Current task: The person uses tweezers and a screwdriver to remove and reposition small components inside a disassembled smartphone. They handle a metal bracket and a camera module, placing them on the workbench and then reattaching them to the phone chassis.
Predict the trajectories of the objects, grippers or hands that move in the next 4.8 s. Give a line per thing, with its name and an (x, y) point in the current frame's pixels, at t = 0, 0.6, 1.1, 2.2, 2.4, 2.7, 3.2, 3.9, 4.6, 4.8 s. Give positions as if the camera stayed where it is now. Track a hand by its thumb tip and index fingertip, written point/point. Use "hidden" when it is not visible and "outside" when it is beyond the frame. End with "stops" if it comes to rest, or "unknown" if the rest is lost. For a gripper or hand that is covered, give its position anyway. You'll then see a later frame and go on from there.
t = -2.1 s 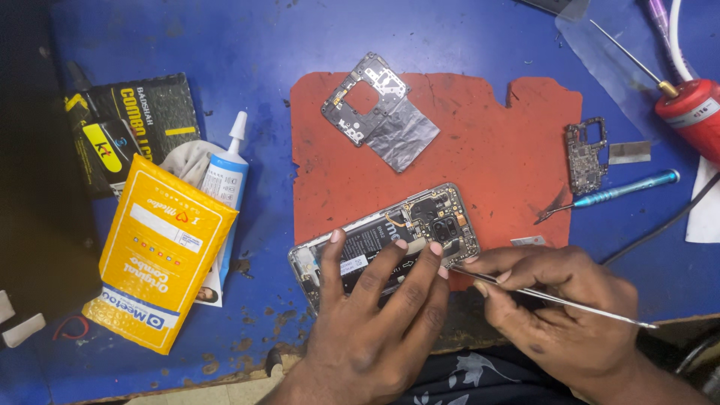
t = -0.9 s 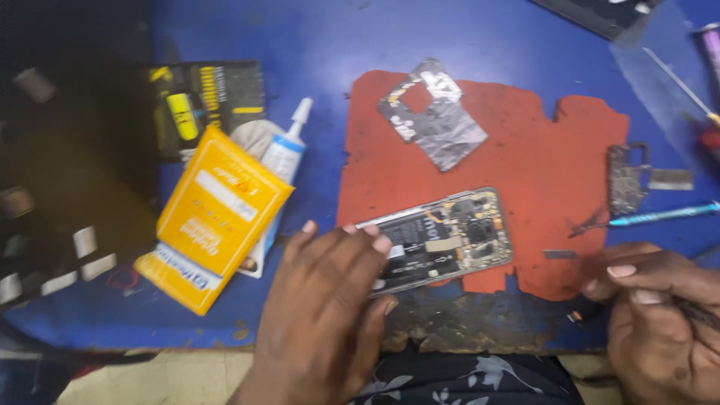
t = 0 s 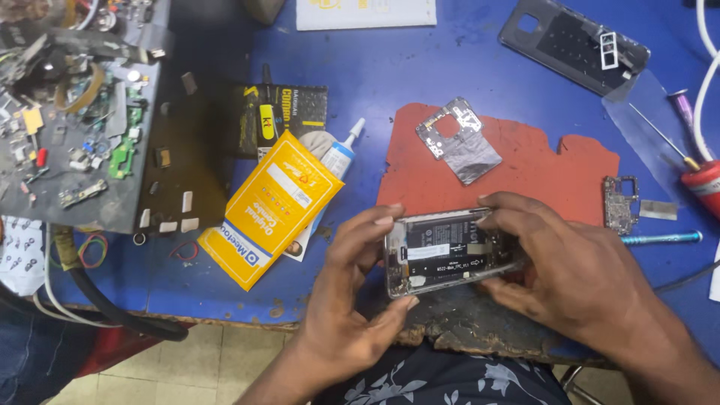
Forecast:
opened smartphone chassis: (456, 250) (454, 247) (448, 265) (457, 226) (453, 226) (455, 224) (465, 225) (450, 228) stops
small black plastic bracket: hidden hidden hidden (658, 33) (630, 20) (647, 12) (653, 12) (661, 20) (650, 27) (663, 36)
dark phone back cover: (574, 47) (574, 47) (574, 47) (574, 47) (569, 39) (572, 39) (580, 33) (581, 30) (579, 27) (583, 24)
white SIM tray: (609, 51) (609, 51) (609, 51) (609, 51) (594, 54) (595, 53) (607, 44) stops
left hand: (414, 300)/(382, 221) (426, 252)/(409, 212) (477, 227)/(485, 188) (486, 262)/(512, 179) (478, 261)/(501, 178) (480, 261)/(507, 180) (494, 250)/(523, 172) (484, 220)/(508, 158) (484, 200)/(501, 145) (484, 201)/(501, 146)
right hand: (488, 286)/(497, 217) (457, 304)/(520, 249) (679, 261)/(694, 244) (662, 32)/(656, 11) (630, 37)/(638, 1) (639, 35)/outside (641, 38)/outside (642, 8)/(644, 2) (639, 18)/(624, 9) (655, 7)/(630, 8)

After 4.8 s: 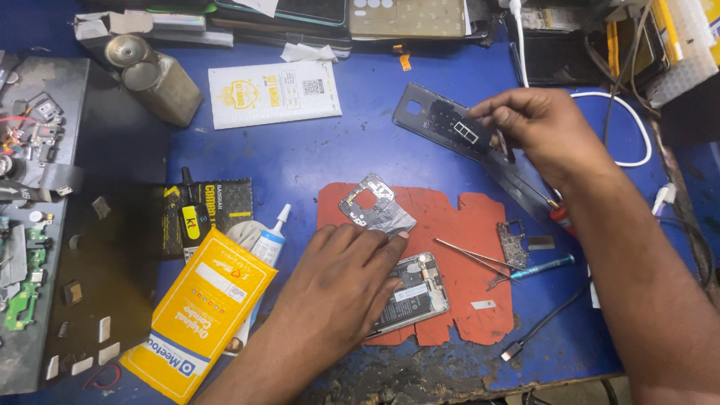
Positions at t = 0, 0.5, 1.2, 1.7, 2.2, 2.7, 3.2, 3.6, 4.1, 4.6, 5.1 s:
small black plastic bracket: (499, 133) (440, 218) (421, 265) (420, 278) (426, 282) (432, 282) (432, 285) (432, 285) (431, 276) (441, 277) (452, 298)
left hand: (396, 287)/(400, 241) (403, 281)/(393, 222) (389, 277)/(394, 261) (392, 292)/(405, 273) (400, 299)/(418, 277) (400, 293)/(411, 275) (407, 304)/(420, 279) (413, 297)/(422, 279) (406, 284)/(407, 273) (411, 287)/(421, 275) (442, 297)/(451, 271)
right hand: (490, 114)/(474, 114) (467, 192)/(474, 174) (447, 273)/(452, 252) (438, 293)/(439, 278) (439, 301)/(441, 284) (459, 291)/(459, 270) (445, 289)/(444, 273) (441, 282)/(452, 275) (452, 271)/(468, 269) (544, 249)/(555, 262) (464, 326)/(474, 306)

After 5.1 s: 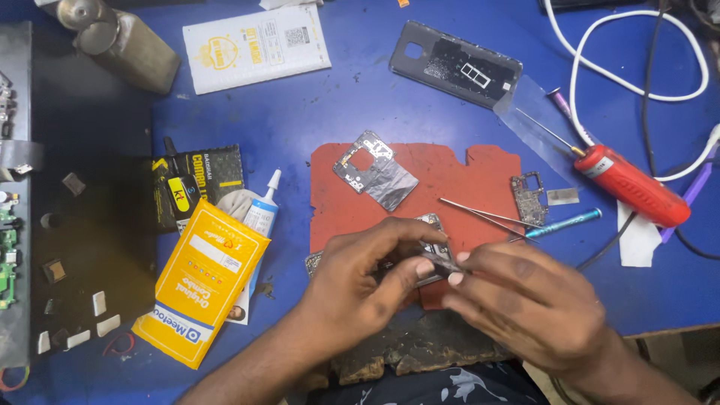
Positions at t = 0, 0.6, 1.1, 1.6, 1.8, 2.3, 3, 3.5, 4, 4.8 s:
opened smartphone chassis: (380, 261) (392, 274) (392, 286) (386, 283) (386, 282) (390, 284) (359, 264) (355, 263) (354, 254) (354, 253)
small black plastic bracket: (441, 263) (481, 231) (421, 240) (420, 235) (421, 234) (424, 237) (418, 250) stops
left hand: (428, 263)/(439, 233) (412, 308)/(406, 248) (426, 319)/(403, 259) (418, 307)/(412, 248) (416, 304)/(412, 242) (416, 306)/(411, 241) (367, 297)/(391, 242) (361, 295)/(382, 248) (397, 298)/(414, 230) (388, 279)/(396, 224)
right hand: (455, 294)/(465, 272) (502, 264)/(506, 240) (444, 273)/(438, 247) (445, 267)/(436, 240) (444, 267)/(435, 236) (456, 266)/(435, 237) (438, 283)/(425, 259) (430, 290)/(421, 268) (440, 288)/(437, 272) (435, 288)/(418, 265)

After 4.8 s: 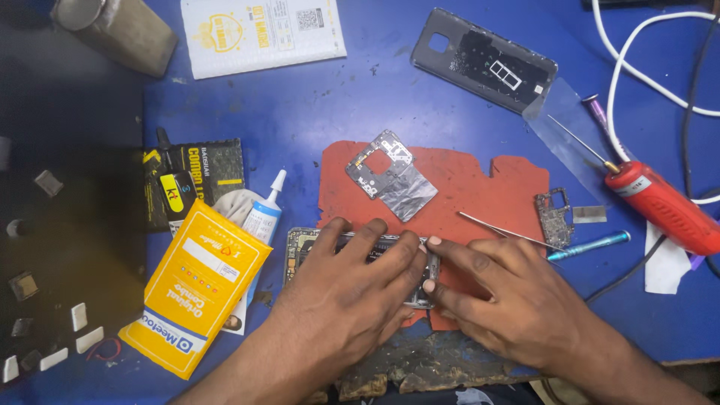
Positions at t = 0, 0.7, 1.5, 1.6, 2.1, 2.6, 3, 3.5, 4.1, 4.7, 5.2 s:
teal precision screwdriver: (583, 247) (583, 247) (583, 247) (583, 246) (631, 233) (625, 77) (602, 79) (575, 227) (503, 273) (457, 271) hidden
left hand: (406, 313)/(419, 252) (396, 313)/(411, 251) (423, 323)/(440, 297) (422, 326)/(437, 300) (410, 325)/(429, 303) (400, 319)/(429, 296) (392, 315)/(424, 292) (396, 323)/(412, 300) (399, 322)/(410, 300) (394, 329)/(415, 304) (387, 336)/(414, 309)
right hand: (455, 320)/(438, 294) (453, 316)/(436, 299) (505, 314)/(491, 293) (570, 275)/(559, 254) (645, 245)/(658, 242) (631, 96)/(683, 67) (587, 94)/(641, 67) (532, 239)/(589, 219) (480, 287)/(503, 271) (461, 311)/(459, 280) (437, 300)/(440, 275)

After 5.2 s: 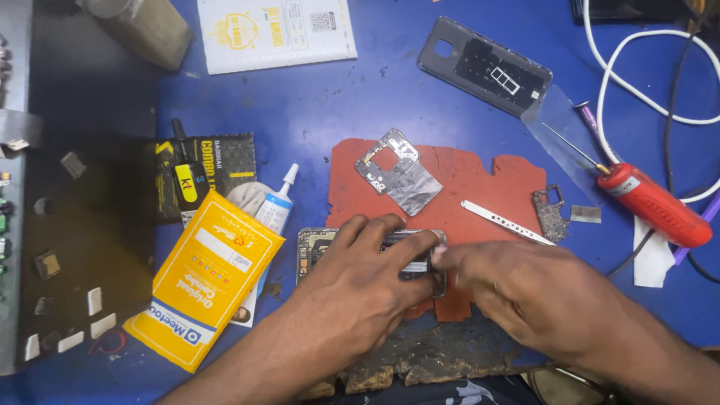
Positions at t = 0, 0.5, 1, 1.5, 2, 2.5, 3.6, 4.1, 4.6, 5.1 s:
teal precision screwdriver: hidden hidden hidden hidden (560, 199) (603, 123) (519, 266) (515, 277) (500, 293) (466, 311)
left hand: (407, 315)/(434, 289) (424, 311)/(446, 285) (424, 314)/(443, 289) (424, 312)/(440, 287) (428, 311)/(439, 285) (432, 305)/(443, 276) (419, 286)/(421, 270) (416, 287)/(420, 270) (419, 317)/(431, 252) (401, 315)/(415, 243)
right hand: (455, 281)/(457, 257) (478, 288)/(474, 267) (474, 288)/(465, 260) (464, 286)/(463, 266) (535, 213)/(554, 181) (589, 133)/(633, 109) (502, 274)/(555, 246) (492, 284)/(546, 258) (482, 304)/(508, 285) (464, 326)/(485, 321)

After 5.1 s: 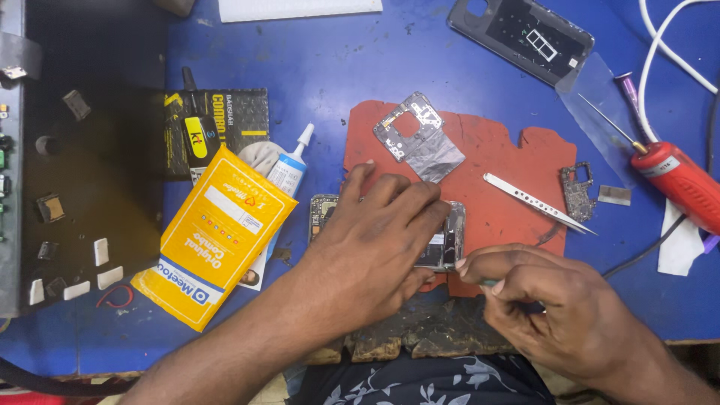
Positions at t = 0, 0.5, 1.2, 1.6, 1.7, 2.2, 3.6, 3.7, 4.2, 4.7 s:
teal precision screwdriver: (491, 282) (473, 279) (469, 280) (463, 280) (467, 273) (461, 275) (573, 153) (546, 182) (525, 214) (517, 223)
left hand: (420, 283)/(442, 207) (420, 282)/(439, 208) (423, 286)/(442, 211) (417, 285)/(438, 212) (419, 284)/(438, 212) (420, 285)/(440, 212) (428, 219)/(428, 181) (432, 223)/(426, 188) (428, 225)/(423, 210) (431, 228)/(429, 211)
right hand: (486, 299)/(509, 294) (470, 306)/(489, 285) (465, 309)/(487, 300) (463, 305)/(474, 280) (467, 307)/(479, 284) (457, 305)/(470, 281) (553, 152)/(615, 124) (527, 184)/(588, 151) (505, 223)/(556, 192) (486, 229)/(540, 205)

